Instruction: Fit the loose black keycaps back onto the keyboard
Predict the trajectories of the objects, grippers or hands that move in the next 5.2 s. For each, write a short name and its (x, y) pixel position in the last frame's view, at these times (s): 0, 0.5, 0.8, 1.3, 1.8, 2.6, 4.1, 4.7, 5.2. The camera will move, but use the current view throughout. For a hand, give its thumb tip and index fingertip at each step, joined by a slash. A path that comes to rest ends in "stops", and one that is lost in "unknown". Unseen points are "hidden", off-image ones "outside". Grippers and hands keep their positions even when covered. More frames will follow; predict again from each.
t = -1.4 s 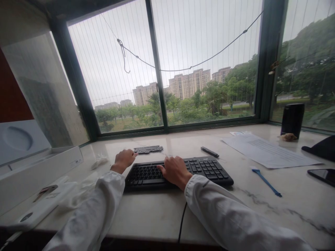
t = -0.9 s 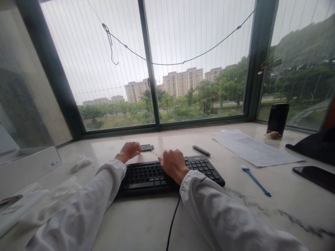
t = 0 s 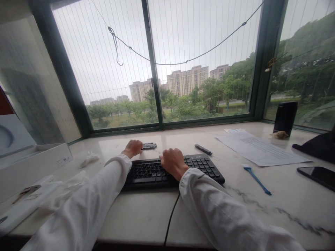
small black keycap: hidden (144, 147) (148, 157) (149, 160) (149, 162) (148, 175) stops
left hand: (142, 150)/(141, 150) (144, 148)/(144, 148) (147, 158)/(147, 157) (149, 160)/(149, 157) (149, 163)/(151, 160) (146, 178)/(151, 172) (146, 175)/(149, 171) (146, 176)/(149, 172) (148, 179)/(145, 171)
right hand: (160, 156)/(165, 159) (159, 156)/(164, 159) (155, 159)/(158, 159) (149, 159)/(153, 160) (150, 159)/(152, 161) (152, 159)/(154, 163) (151, 174)/(150, 173) (149, 175)/(151, 173) (151, 175)/(152, 176)

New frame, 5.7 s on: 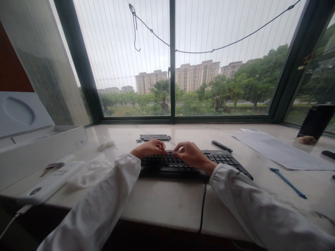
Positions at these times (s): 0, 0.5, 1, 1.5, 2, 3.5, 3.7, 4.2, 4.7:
small black keycap: hidden hidden hidden hidden (161, 136) (167, 165) stops
left hand: (170, 154)/(163, 152) (148, 143)/(148, 143) (150, 143)/(149, 142) (154, 140)/(154, 140) (161, 137)/(161, 135) (165, 167)/(168, 162) stops
right hand: (174, 153)/(173, 154) (173, 161)/(171, 162) (177, 153)/(175, 153) (176, 152)/(175, 153) (177, 151)/(175, 152) (173, 156)/(174, 156) stops

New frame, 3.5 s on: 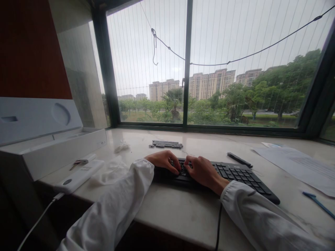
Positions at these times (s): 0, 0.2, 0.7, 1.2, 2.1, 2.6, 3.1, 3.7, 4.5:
right hand: (187, 165)/(187, 165) (186, 165)/(186, 165) (186, 165)/(186, 166) (186, 166)/(185, 165) (185, 166)/(184, 166) (181, 170)/(181, 172) (180, 171)/(182, 173) (181, 171)/(183, 176) (181, 171)/(184, 176)

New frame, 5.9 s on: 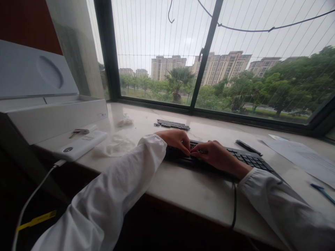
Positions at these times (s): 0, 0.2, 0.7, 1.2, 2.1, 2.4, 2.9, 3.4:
left hand: (190, 156)/(189, 152) (190, 155)/(189, 152) (191, 154)/(189, 152) (189, 155)/(188, 152) (192, 154)/(187, 153) (192, 156)/(185, 151) (187, 139)/(180, 136) (175, 124)/(167, 125)
right hand: (193, 154)/(191, 154) (194, 153)/(191, 154) (193, 152)/(191, 152) (193, 153)/(191, 152) (196, 154)/(191, 156) (197, 155)/(197, 161) (196, 151)/(193, 153) (216, 140)/(210, 138)

